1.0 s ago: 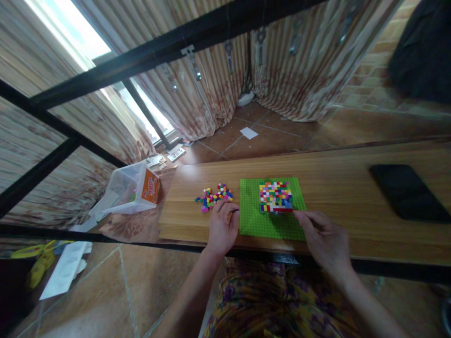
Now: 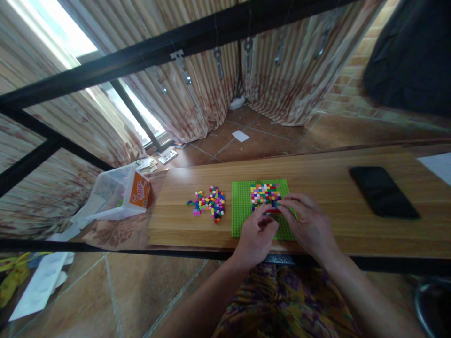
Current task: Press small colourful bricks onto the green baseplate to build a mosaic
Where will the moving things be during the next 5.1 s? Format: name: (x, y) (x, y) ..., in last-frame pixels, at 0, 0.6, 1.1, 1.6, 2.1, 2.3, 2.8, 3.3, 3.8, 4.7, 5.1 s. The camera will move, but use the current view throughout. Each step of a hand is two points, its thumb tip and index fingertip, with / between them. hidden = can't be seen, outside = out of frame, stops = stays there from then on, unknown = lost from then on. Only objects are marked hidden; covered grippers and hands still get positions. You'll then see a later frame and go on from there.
small orange brick: (216, 221) (216, 221) (216, 221) (216, 221) (216, 221) (216, 221) (234, 226) (263, 224) (274, 200) stops
left hand: (278, 223)/(275, 207) (283, 223)/(281, 203) (284, 224)/(281, 202) (286, 225)/(282, 202) (234, 227)/(236, 219) (214, 225)/(216, 221) (233, 228)/(235, 229) (258, 230)/(261, 229) (250, 228)/(253, 228) stops
right hand: (280, 207)/(276, 205) (281, 201)/(277, 199) (279, 199)/(278, 198) (279, 199)/(278, 197) (287, 204)/(286, 203) (286, 206)/(285, 205) (269, 220)/(267, 218) (266, 226)/(263, 223) (277, 204)/(273, 203) (277, 200)/(276, 197) (275, 198)/(275, 196)

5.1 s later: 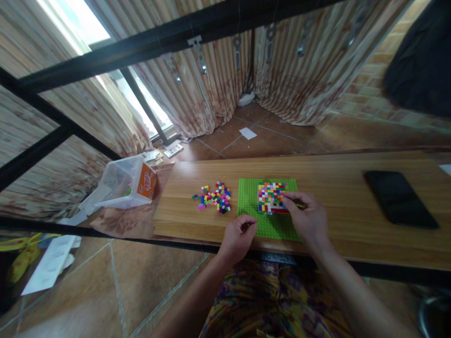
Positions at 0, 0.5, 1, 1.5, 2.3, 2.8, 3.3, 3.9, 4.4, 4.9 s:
small dark green brick: hidden hidden (226, 209) (242, 212) (279, 201) (280, 200) (279, 200) hidden hidden hidden
left hand: (255, 226)/(258, 226) (226, 216)/(229, 214) (227, 212)/(228, 211) (243, 214)/(245, 213) (277, 203)/(282, 202) (279, 201)/(282, 200) (279, 201)/(281, 200) (278, 202)/(278, 195) (275, 202)/(276, 190) (272, 202)/(277, 190)
right hand: (283, 197)/(283, 196) (283, 198)/(283, 196) (290, 203)/(288, 204) (297, 206)/(294, 206) (301, 212)/(297, 211) (299, 213)/(295, 212) (299, 214)/(295, 213) (298, 214)/(293, 214) (287, 209)/(283, 200) (282, 209)/(278, 201)

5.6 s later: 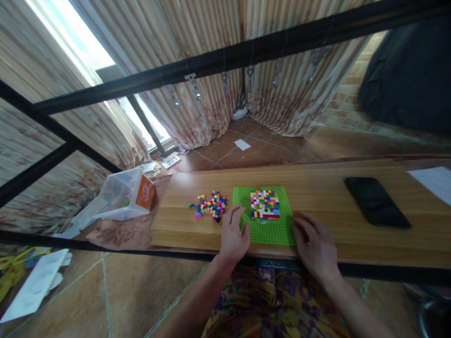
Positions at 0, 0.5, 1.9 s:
small magenta brick: (199, 216) (199, 216) (199, 226)
left hand: (246, 224)/(246, 210) (243, 238)/(245, 230) (199, 227)/(202, 220)

